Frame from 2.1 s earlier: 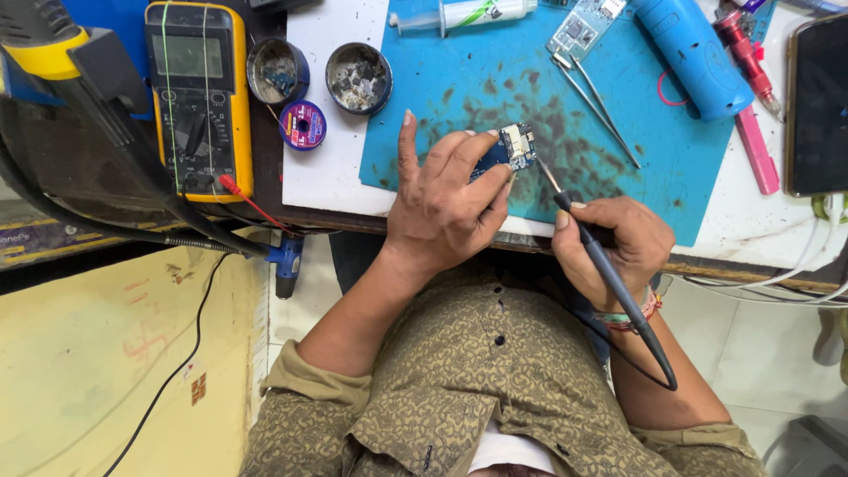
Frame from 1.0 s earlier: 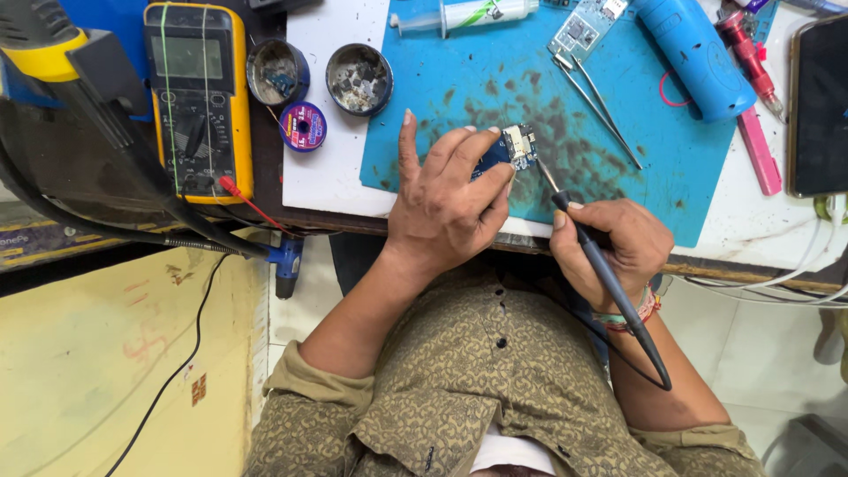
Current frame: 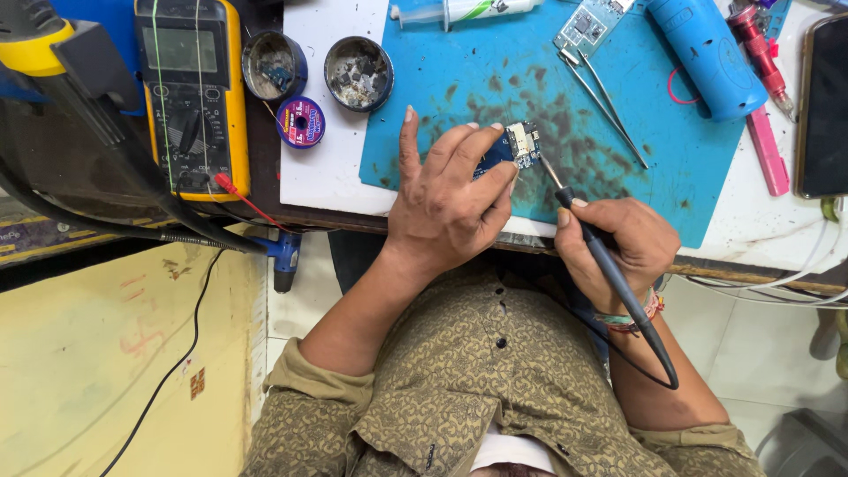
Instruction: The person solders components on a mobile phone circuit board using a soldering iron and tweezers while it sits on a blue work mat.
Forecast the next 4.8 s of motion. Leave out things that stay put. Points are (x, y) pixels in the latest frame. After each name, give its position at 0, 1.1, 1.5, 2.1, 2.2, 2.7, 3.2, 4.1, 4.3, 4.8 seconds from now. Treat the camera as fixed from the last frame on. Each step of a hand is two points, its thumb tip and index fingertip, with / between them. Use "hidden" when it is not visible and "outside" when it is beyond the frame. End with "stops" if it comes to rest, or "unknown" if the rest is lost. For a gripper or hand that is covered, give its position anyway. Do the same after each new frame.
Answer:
dark grey soldering iron: (604, 262) (604, 266) (606, 267) (610, 269) (608, 269) (602, 277) (594, 278) (590, 276) (592, 276) (600, 273)
left hand: (508, 188)/(508, 171) (516, 184)/(527, 158) (517, 181)/(531, 157) (517, 182)/(528, 156) (516, 179)/(525, 153) (482, 184)/(480, 171) (499, 185)/(499, 164) (505, 185)/(502, 172) stops
right hand: (567, 211)/(580, 206) (565, 212)/(581, 209) (566, 214)/(582, 210) (570, 213)/(587, 212) (572, 215)/(590, 213) (564, 223)/(579, 224) (557, 222)/(572, 221) (551, 223)/(566, 223) (552, 223)/(567, 223) (564, 223)/(579, 219)

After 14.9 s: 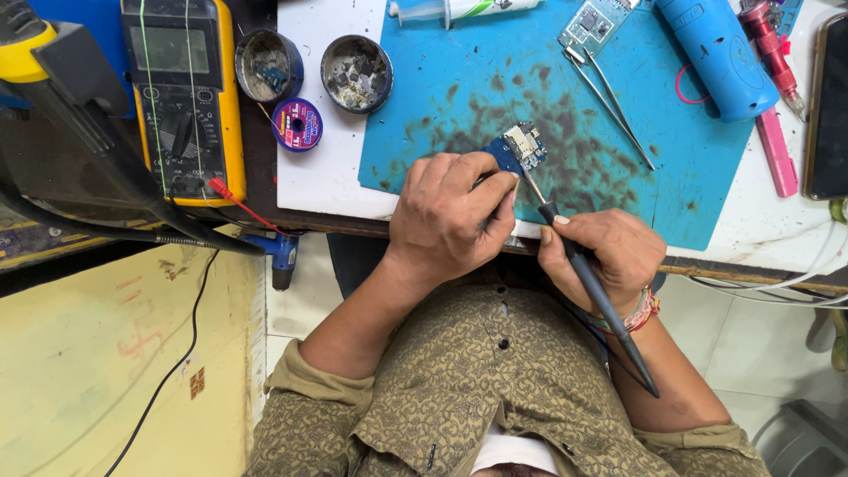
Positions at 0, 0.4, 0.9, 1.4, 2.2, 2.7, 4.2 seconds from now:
dark grey soldering iron: (588, 278) (589, 278) (590, 278) (587, 282) (589, 283) (639, 287) hidden
blue phone circuit board: (513, 150) (513, 149) (512, 150) (512, 151) (512, 150) (511, 154) (504, 175)
left hand: (511, 195)/(509, 179) (509, 195)/(508, 179) (509, 194)/(508, 178) (509, 194)/(508, 178) (509, 194)/(508, 178) (509, 195)/(511, 179) (466, 315)/(459, 305)
right hand: (547, 225)/(563, 221) (548, 226)/(564, 222) (548, 225)/(564, 222) (548, 230)/(564, 228) (549, 229)/(566, 227) (603, 216)/(620, 215) unknown

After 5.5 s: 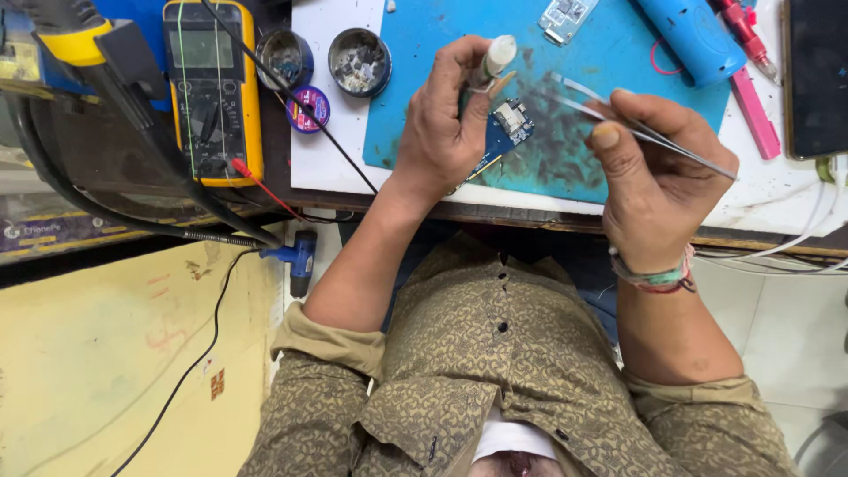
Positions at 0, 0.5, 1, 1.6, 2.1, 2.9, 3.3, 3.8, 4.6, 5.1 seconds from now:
metal tweezers: (647, 133) (605, 107) (604, 105) (602, 107) (629, 130) (574, 191) (561, 194) (560, 195) (548, 198) (548, 199)
white flux syringe with green label: (492, 64) (486, 72) (486, 72) (486, 73) (490, 41) (433, 25) stops
left hand: (494, 85)/(490, 49) (490, 94)/(488, 59) (492, 92)/(489, 61) (494, 92)/(488, 59) (483, 66)/(479, 24) (446, 119)/(444, 74) (490, 160)/(498, 130) stops
right hand: (605, 126)/(625, 106) (564, 93)/(581, 72) (565, 93)/(581, 72) (563, 94)/(580, 74) (610, 121)/(616, 107) (549, 176)/(554, 161) (541, 180)/(547, 169) (538, 183)/(543, 173) (539, 189)/(538, 179) (538, 190)/(536, 179)

